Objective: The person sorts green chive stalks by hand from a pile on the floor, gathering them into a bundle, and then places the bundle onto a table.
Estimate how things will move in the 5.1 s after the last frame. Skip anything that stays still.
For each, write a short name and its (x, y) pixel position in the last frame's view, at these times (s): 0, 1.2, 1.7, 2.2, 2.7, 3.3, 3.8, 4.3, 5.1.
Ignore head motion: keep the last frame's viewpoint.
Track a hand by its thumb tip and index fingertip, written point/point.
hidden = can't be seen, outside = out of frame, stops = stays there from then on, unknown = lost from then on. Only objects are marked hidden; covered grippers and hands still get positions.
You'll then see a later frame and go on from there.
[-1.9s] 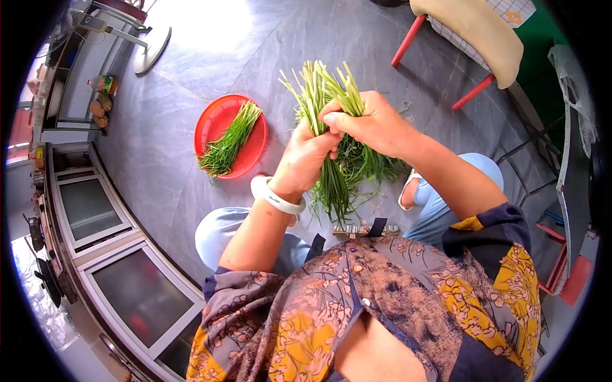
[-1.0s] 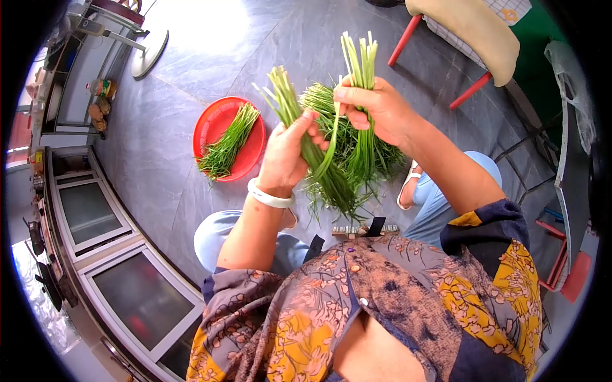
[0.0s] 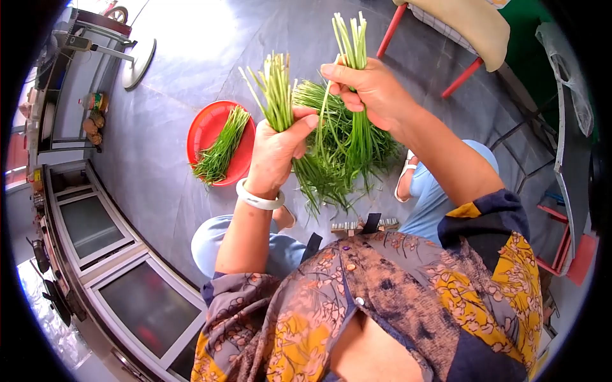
bunch of green chives: (291, 137) (286, 147) (270, 153) (293, 145) (292, 152) (286, 150) (281, 152) (282, 149) (304, 153)
bunch of green chives: (358, 100) (379, 79) (354, 110) (344, 113) (349, 113) (362, 96) (396, 71) (375, 90) (408, 59)
left hand: (310, 118)/(313, 114) (302, 129)/(305, 124) (279, 123)/(286, 123) (306, 124)/(312, 125) (303, 133)/(313, 135) (296, 130)/(304, 129) (292, 135)/(300, 133) (297, 126)/(303, 126) (321, 136)/(331, 142)
right hand: (326, 68)/(333, 79) (346, 61)/(350, 64) (328, 121)/(334, 120) (311, 110)/(311, 121) (323, 119)/(318, 126) (334, 102)/(335, 107) (364, 68)/(371, 69) (342, 94)/(335, 90) (437, 4)/(432, 8)

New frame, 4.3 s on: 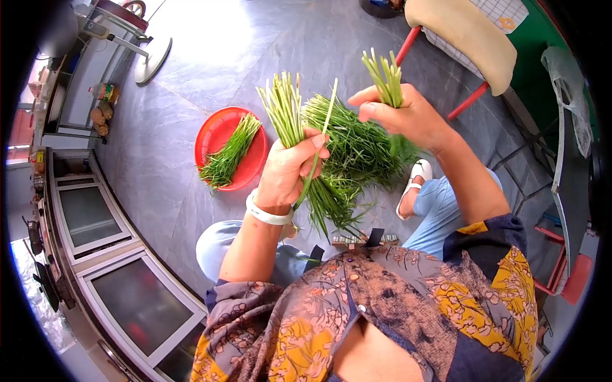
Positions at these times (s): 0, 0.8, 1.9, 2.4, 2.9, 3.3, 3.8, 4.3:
bunch of green chives: (302, 158) (322, 164) (294, 164) (303, 160) (323, 156) (328, 159) (324, 157) (282, 151)
bunch of green chives: (394, 110) (424, 82) (455, 71) (403, 88) (362, 121) (361, 119) (364, 120) (391, 108)
left hand: (319, 137)/(323, 137) (340, 149)/(349, 155) (305, 136)/(311, 142) (311, 136)/(321, 124) (337, 145)/(339, 136) (344, 142)/(343, 135) (322, 125)/(331, 123) (280, 120)/(281, 125)
right hand: (364, 111)/(356, 106) (454, 32)/(449, 35) (507, 43)/(499, 42) (391, 60)/(372, 72) (333, 116)/(319, 119) (333, 114)/(327, 115) (334, 114)/(338, 121) (371, 76)/(363, 80)

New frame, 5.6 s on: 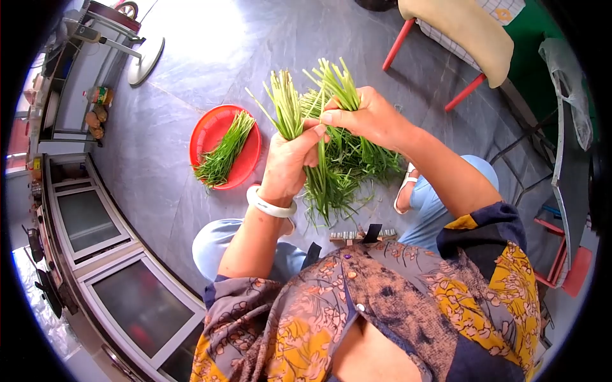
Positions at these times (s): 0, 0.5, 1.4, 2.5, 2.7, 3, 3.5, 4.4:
bunch of green chives: (302, 151) (297, 151) (274, 159) (301, 156) (301, 159) (300, 158) (291, 159) (304, 158)
bunch of green chives: (356, 117) (367, 99) (366, 115) (357, 122) (362, 120) (385, 92) (389, 91) (370, 108)
left hand: (319, 128)/(321, 125) (315, 130)/(317, 125) (281, 133)/(287, 131) (315, 136)/(320, 139) (313, 137)/(319, 140) (316, 137)/(317, 140) (305, 136)/(305, 140) (327, 142)/(321, 139)
right hand: (326, 117)/(326, 122) (339, 90)/(345, 97) (336, 126)/(347, 130) (330, 122)/(328, 128) (333, 122)/(330, 125) (360, 82)/(355, 87) (368, 106)/(374, 107) (344, 104)/(340, 110)

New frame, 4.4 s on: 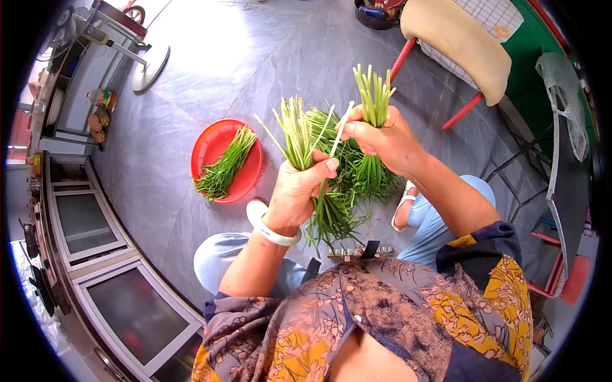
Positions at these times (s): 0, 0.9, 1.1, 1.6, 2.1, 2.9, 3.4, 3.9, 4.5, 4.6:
bunch of green chives: (310, 178) (311, 176) (311, 176) (306, 173) (304, 175) (296, 172) (283, 174) (298, 170) (305, 174) (306, 175)
bunch of green chives: (373, 132) (377, 126) (381, 122) (390, 110) (389, 119) (401, 109) (376, 130) (359, 135) (368, 125) (366, 130)
left hand: (332, 163)/(326, 160) (333, 163)/(328, 160) (334, 165)/(329, 164) (334, 167)/(329, 168) (332, 164)/(326, 163) (312, 149)/(310, 153) (291, 146)/(297, 149) (310, 146)/(316, 151) (314, 148)/(320, 143) (317, 151)/(323, 143)
right hand: (349, 128)/(345, 133) (354, 115)/(342, 115) (353, 113)/(348, 113) (367, 112)/(363, 108) (371, 124)/(371, 116) (382, 78)/(376, 81) (347, 131)/(350, 135) (333, 123)/(324, 127) (351, 97)/(343, 111) (348, 110)/(340, 119)

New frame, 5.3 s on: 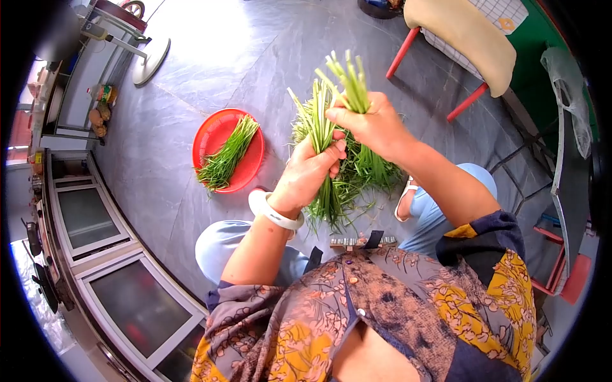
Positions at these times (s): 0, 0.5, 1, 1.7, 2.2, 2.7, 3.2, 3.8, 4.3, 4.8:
bunch of green chives: (323, 153) (303, 176) (278, 169) (308, 152) (306, 149) (293, 160) (297, 160) (306, 163) stops
bunch of green chives: (363, 117) (453, 76) (437, 84) (363, 122) (368, 118) (410, 85) (367, 129) (366, 132) (371, 125) (402, 94)
left hand: (342, 144)/(346, 142) (324, 170)/(324, 167) (276, 132)/(271, 147) (328, 130)/(328, 127) (328, 131)/(328, 126) (309, 140)/(312, 135) (314, 140)/(318, 136) (325, 145)/(330, 146) (321, 146)/(328, 150) (324, 148)/(328, 152)
right hand: (333, 110)/(337, 119) (461, 35)/(455, 37) (432, 41)/(431, 51) (332, 118)/(333, 127) (345, 119)/(349, 112) (379, 73)/(382, 75) (336, 128)/(337, 135) (337, 132)/(335, 141) (342, 125)/(343, 129) (379, 68)/(378, 75)

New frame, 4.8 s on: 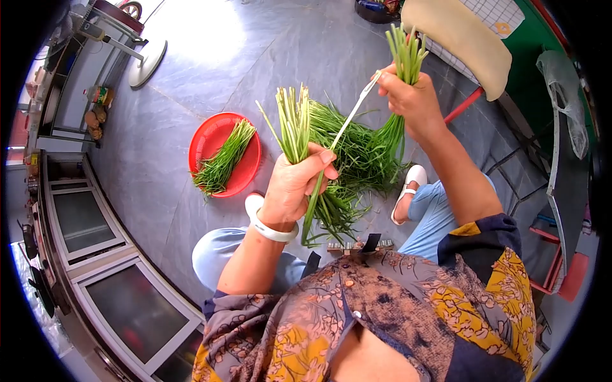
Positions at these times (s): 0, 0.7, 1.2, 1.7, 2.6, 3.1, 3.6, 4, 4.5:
bunch of green chives: (306, 170) (273, 166) (274, 168) (310, 168) (311, 178) (303, 174) (291, 168) (305, 169) (318, 167)
bunch of green chives: (402, 100) (380, 129) (373, 135) (377, 119) (439, 82) (445, 81) (443, 79) (389, 109) (366, 120)
left hand: (326, 153)/(329, 157) (287, 140)/(293, 140) (285, 140)/(292, 142) (330, 149)/(340, 154) (332, 165)/(337, 172) (311, 143)/(315, 159) (305, 137)/(306, 134) (322, 146)/(324, 131) (321, 141)/(342, 139)
right hand: (380, 75)/(378, 82) (363, 140)/(359, 131) (350, 146)/(355, 150) (376, 67)/(367, 83) (484, 44)/(476, 43) (492, 46)/(483, 47) (459, 37)/(443, 38) (376, 75)/(370, 93) (340, 116)/(334, 121)

